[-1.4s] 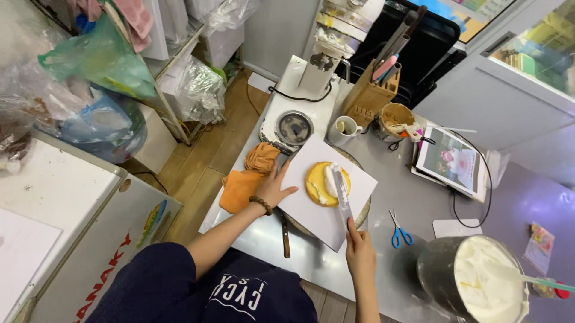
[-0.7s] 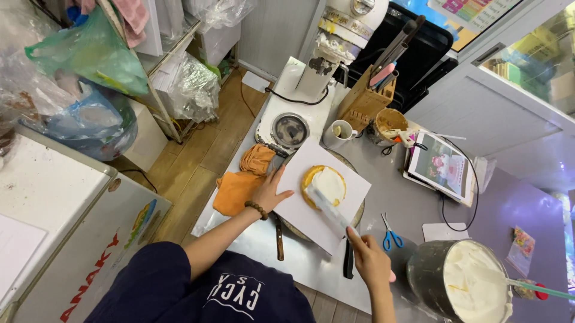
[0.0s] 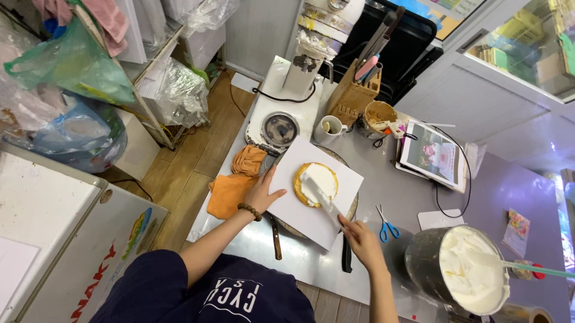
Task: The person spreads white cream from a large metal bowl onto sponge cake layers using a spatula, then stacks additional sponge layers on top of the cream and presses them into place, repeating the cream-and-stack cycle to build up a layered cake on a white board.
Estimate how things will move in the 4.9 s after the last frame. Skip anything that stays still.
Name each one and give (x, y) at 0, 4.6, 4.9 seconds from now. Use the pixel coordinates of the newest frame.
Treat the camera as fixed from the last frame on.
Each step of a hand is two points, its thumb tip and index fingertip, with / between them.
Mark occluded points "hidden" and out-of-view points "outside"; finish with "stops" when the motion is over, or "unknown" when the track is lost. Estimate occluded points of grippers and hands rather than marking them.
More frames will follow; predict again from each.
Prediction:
pink-handled icing spatula: (332, 211) hidden (332, 268)
long wooden-handled serrated knife: (275, 233) hidden (264, 229)
round metal cake turntable: (313, 193) hidden (299, 191)
left hand: (285, 192)/(274, 164) outside outside
right hand: (348, 229)/(345, 214) (196, 270)/(195, 260) (263, 256)/(268, 250)

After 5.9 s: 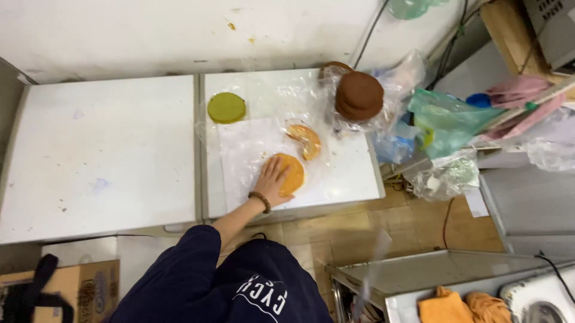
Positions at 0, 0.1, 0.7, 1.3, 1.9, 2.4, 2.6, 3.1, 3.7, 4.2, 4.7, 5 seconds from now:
long wooden-handled serrated knife: (369, 280) (336, 238) (309, 195) (296, 183) (291, 210) (284, 207) (292, 230) (306, 234) (351, 162) (345, 173) stops
round yellow sponge layer with golden crust: (285, 174) (285, 171) (278, 171) (278, 171) (278, 171) (278, 171) (278, 171) (280, 168) (327, 184) outside outside outside
left hand: (292, 195)/(288, 164) (291, 195)/(289, 162) (295, 191)/(289, 159) (293, 182)/(286, 157) (293, 180)/(288, 155) (296, 181)/(290, 155) (296, 185)/(289, 159) (292, 186)/(290, 158) (303, 166)/(310, 167) outside outside outside
right hand: (345, 302)/(345, 302) (336, 271)/(337, 270) (314, 224)/(310, 236) (298, 200)/(294, 211) (296, 230)/(292, 237) (288, 230)/(288, 230) (299, 247)/(297, 251) (328, 268)/(326, 271) (337, 227)/(342, 214) outside outside outside

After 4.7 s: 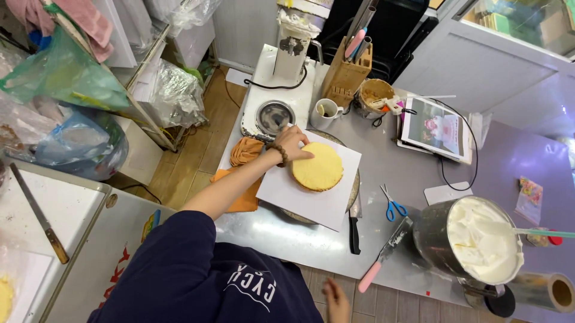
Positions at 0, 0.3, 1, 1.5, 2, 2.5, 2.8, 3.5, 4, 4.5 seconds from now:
left hand: (312, 157)/(307, 145) (314, 181)/(323, 157) (312, 175)/(321, 168) (307, 200)/(324, 175) (298, 200)/(319, 175) (288, 191)/(317, 162) (289, 191)/(281, 140) (293, 178)/(289, 143) (296, 194)/(309, 166) (298, 191)/(328, 174)
right hand: (328, 286)/(328, 278) (371, 271)/(374, 270) (321, 221)/(327, 213) (323, 220)/(328, 213) (333, 207)/(335, 199) (330, 196)/(336, 177) (338, 191)/(345, 177) (330, 182)/(337, 169) (343, 185)/(348, 172) (340, 185)/(344, 173)

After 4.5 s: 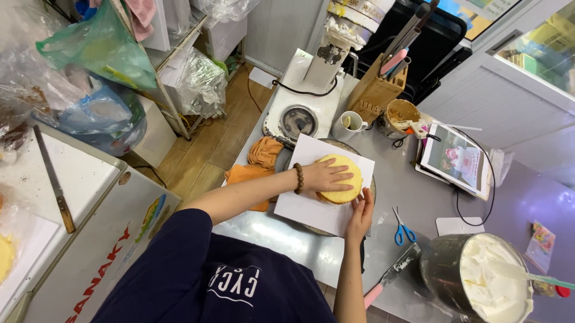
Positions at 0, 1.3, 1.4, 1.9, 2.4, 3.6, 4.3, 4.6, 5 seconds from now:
pink-handled icing spatula: (390, 278) (390, 278) (390, 278) (390, 278) (390, 278) (390, 278) (390, 278) (397, 265) (383, 282)
round yellow sponge layer: hidden (342, 161) (337, 151) (335, 149) (337, 181) (338, 177) (336, 176) stops
round yellow sponge layer with golden crust: (338, 179) (342, 150) (336, 136) (325, 161) (330, 186) (331, 185) (331, 185) (329, 187) (326, 189)
left hand: (319, 200)/(353, 188) (335, 174)/(344, 143) (336, 160)/(335, 135) (322, 135)/(326, 139) (341, 170)/(325, 156) (322, 198)/(332, 152) (320, 199)/(330, 146) (332, 214)/(355, 187) (335, 214)/(353, 181)
right hand: (364, 201)/(369, 189) (369, 182)/(375, 172) (373, 184)/(380, 174) (358, 204)/(374, 197) (359, 207)/(378, 197) (345, 207)/(363, 191) (350, 208)/(371, 195) (382, 258)/(402, 258) (364, 296)/(380, 296)

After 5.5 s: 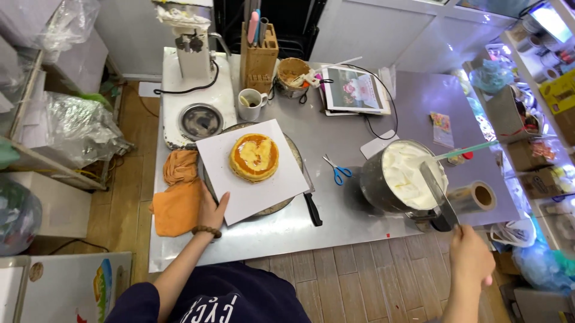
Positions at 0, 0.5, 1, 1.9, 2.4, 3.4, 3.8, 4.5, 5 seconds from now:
pink-handled icing spatula: (447, 211) (411, 212) (417, 202) (276, 185) (416, 193) (302, 178) (291, 186) (286, 185) (307, 196)
left hand: (228, 194)/(201, 180) (226, 194)/(201, 181) (222, 191)/(200, 179) (223, 184)/(197, 168) stops
right hand: (456, 228)/(460, 232) (413, 212)/(413, 216) (420, 203)/(424, 206) (298, 205)/(292, 192) (433, 219)/(426, 201) (323, 203)/(318, 187) (317, 199)/(306, 188) (311, 199)/(300, 188) (323, 211)/(317, 200)

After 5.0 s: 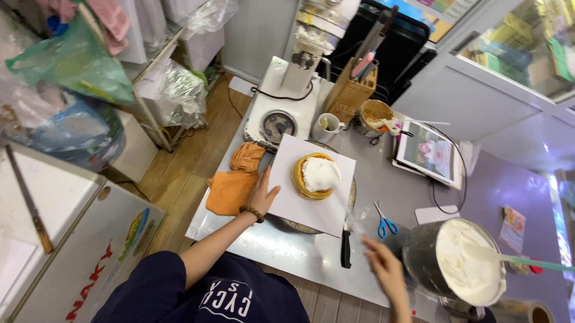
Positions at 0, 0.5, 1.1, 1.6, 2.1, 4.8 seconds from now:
pink-handled icing spatula: (361, 231) (466, 294) (482, 291) (457, 268) (362, 208) hidden
left hand: (280, 187)/(269, 166) (282, 186)/(271, 164) (282, 183)/(271, 162) (279, 185)/(269, 164) (278, 184)/(267, 162) outside
right hand: (368, 253)/(366, 239) (476, 307)/(479, 297) (484, 299)/(489, 294) (446, 287)/(454, 277) (368, 234)/(366, 220) unknown

